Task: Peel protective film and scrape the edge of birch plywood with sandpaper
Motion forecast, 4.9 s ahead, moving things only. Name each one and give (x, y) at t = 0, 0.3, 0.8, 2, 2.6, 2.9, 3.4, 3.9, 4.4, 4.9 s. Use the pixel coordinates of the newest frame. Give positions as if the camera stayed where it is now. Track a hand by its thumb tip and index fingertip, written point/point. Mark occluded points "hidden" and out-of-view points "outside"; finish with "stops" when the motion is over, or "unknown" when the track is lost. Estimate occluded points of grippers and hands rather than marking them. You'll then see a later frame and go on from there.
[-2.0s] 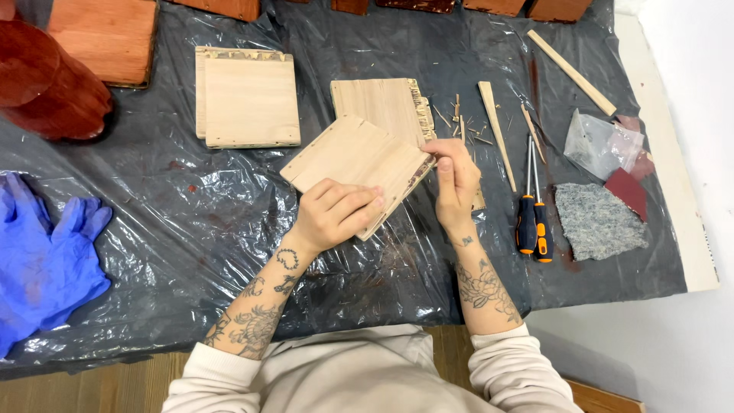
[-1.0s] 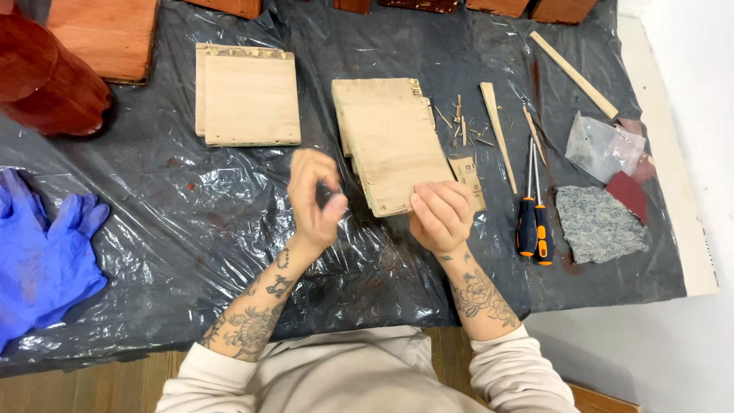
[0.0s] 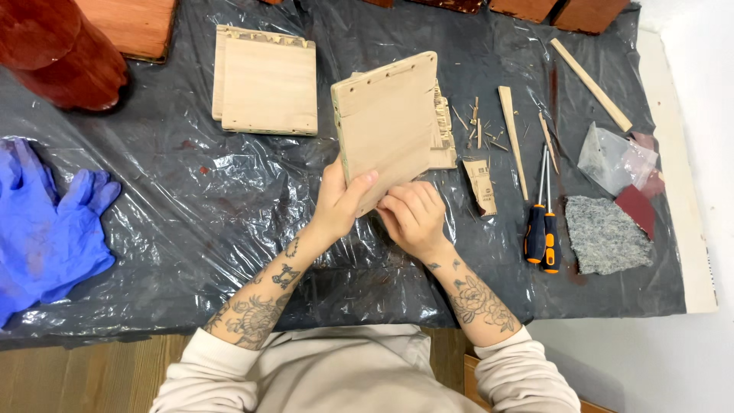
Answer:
birch plywood panel with drilled holes: (387, 128) (386, 131) (380, 136) (375, 137) (385, 144) (380, 135) (363, 111) (362, 107) (346, 107) (361, 126)
left hand: (369, 169)/(374, 150) (367, 166)/(374, 153) (360, 157)/(365, 141) (376, 166)/(366, 137) (378, 167)/(376, 144) (364, 155)/(369, 137) (351, 154)/(353, 126) (361, 158)/(359, 128) (360, 155)/(360, 129) (370, 163)/(363, 136)
right hand: (374, 205)/(381, 201) (375, 202)/(379, 201) (380, 203)/(379, 190) (401, 191)/(400, 191) (404, 193)/(406, 197) (427, 187)/(428, 187) (445, 173)/(433, 193) (409, 178)/(392, 180) (448, 164)/(471, 163) (474, 192)/(483, 201)

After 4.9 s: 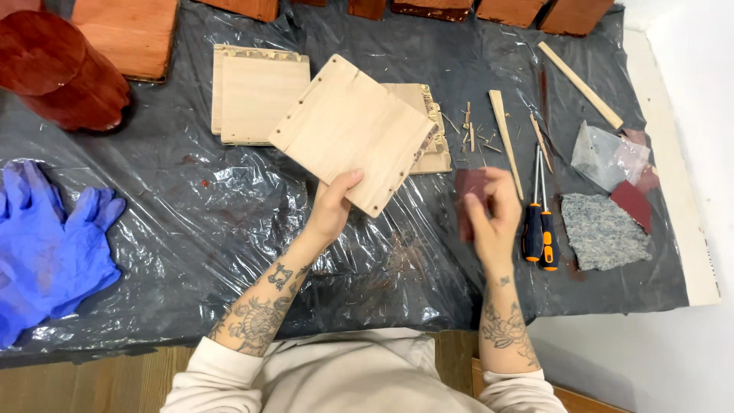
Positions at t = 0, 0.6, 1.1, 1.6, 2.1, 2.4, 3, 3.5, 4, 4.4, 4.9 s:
folded sandpaper, maroon with tan backing: (470, 197) (425, 189) (432, 184) (431, 181) (430, 204) (437, 212) (425, 216) (417, 193) (410, 210) (399, 221) (420, 199)
left hand: (364, 169)/(356, 144) (382, 173)/(365, 148) (379, 175)/(367, 149) (377, 172)/(367, 152) (375, 171)/(363, 151) (372, 165)/(360, 149) (370, 161)/(355, 148) (372, 163)/(357, 147) (382, 170)/(357, 143) (376, 166)/(356, 144) (374, 164)/(358, 144)
right hand: (466, 193)/(477, 201) (410, 210)/(403, 190) (427, 199)/(424, 184) (424, 195)/(420, 173) (436, 195)/(428, 182) (440, 204)/(436, 190) (440, 207)/(431, 193) (404, 199)/(401, 178) (406, 209)/(394, 196) (392, 216)/(383, 207) (403, 201)/(396, 188)

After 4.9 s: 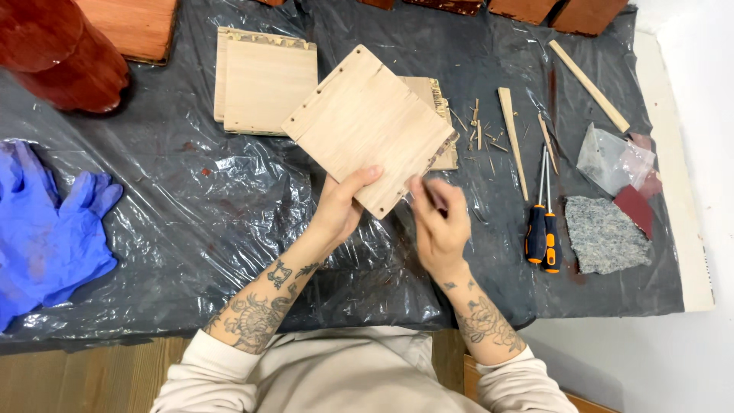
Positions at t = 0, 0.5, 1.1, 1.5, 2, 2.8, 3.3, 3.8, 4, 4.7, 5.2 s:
birch plywood panel with drilled holes: (368, 131) (368, 129) (369, 127) (350, 118) (331, 105) (356, 123) (347, 117) (359, 125) (363, 125) (354, 124) (352, 124)
folded sandpaper, maroon with tan backing: (434, 197) (442, 188) (439, 190) (432, 209) (429, 206) (417, 205) (416, 213) (416, 206) (412, 205) (416, 209) (415, 186)
left hand: (385, 159)/(368, 137) (385, 161)/(366, 138) (388, 166)/(368, 135) (371, 155)/(355, 129) (357, 153)/(342, 122) (376, 153)/(354, 129) (367, 151)/(349, 129) (384, 156)/(361, 133) (388, 163)/(363, 135) (383, 166)/(358, 133) (379, 162)/(355, 133)
right hand: (412, 198)/(406, 185) (419, 197)/(412, 178) (419, 200)/(415, 178) (416, 214)/(412, 191) (414, 212)/(406, 190) (406, 214)/(396, 187) (402, 225)/(404, 195) (401, 225)/(403, 188) (400, 224)/(401, 188) (402, 224)/(403, 186) (402, 210)/(402, 170)

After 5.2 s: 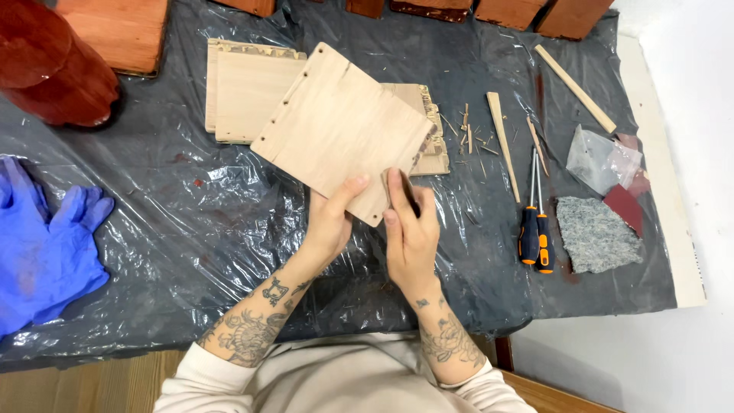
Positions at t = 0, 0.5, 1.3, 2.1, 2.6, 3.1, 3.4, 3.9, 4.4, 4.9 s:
birch plywood panel with drilled holes: (343, 132) (342, 131) (362, 142) (369, 143) (373, 147) (373, 145) (384, 157) (389, 163) (335, 172) (367, 208)
folded sandpaper, maroon with tan backing: (407, 192) (397, 216) (423, 192) (410, 233) (415, 233) (453, 199) (446, 206) (391, 241) (481, 201) (477, 195)
left hand: (370, 169)/(346, 141) (370, 174)/(345, 145) (379, 174)/(358, 149) (387, 178)/(364, 150) (389, 184)/(362, 151) (387, 186)/(362, 150) (386, 184)/(369, 159) (385, 182)/(370, 173) (369, 192)/(374, 180) (399, 255)/(396, 204)
right hand: (395, 216)/(394, 176) (386, 232)/(384, 196) (406, 218)/(406, 180) (406, 242)/(399, 209) (409, 245)/(402, 210) (430, 227)/(422, 193) (421, 233)/(414, 211) (385, 248)/(387, 234) (452, 209)/(481, 180) (458, 213)/(470, 184)

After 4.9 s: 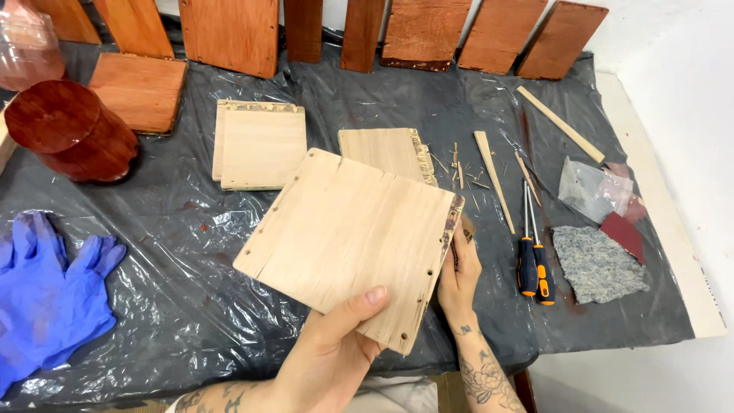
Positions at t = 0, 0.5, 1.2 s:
birch plywood panel with drilled holes: (352, 247) (359, 250) (348, 196)
folded sandpaper, maroon with tan backing: (467, 229) (465, 236) (447, 232)
left hand: (381, 291)/(382, 242) (387, 296)/(385, 246) (391, 273)/(389, 232)
right hand: (450, 247)/(458, 219) (445, 248)/(439, 232) (431, 245)/(431, 233)

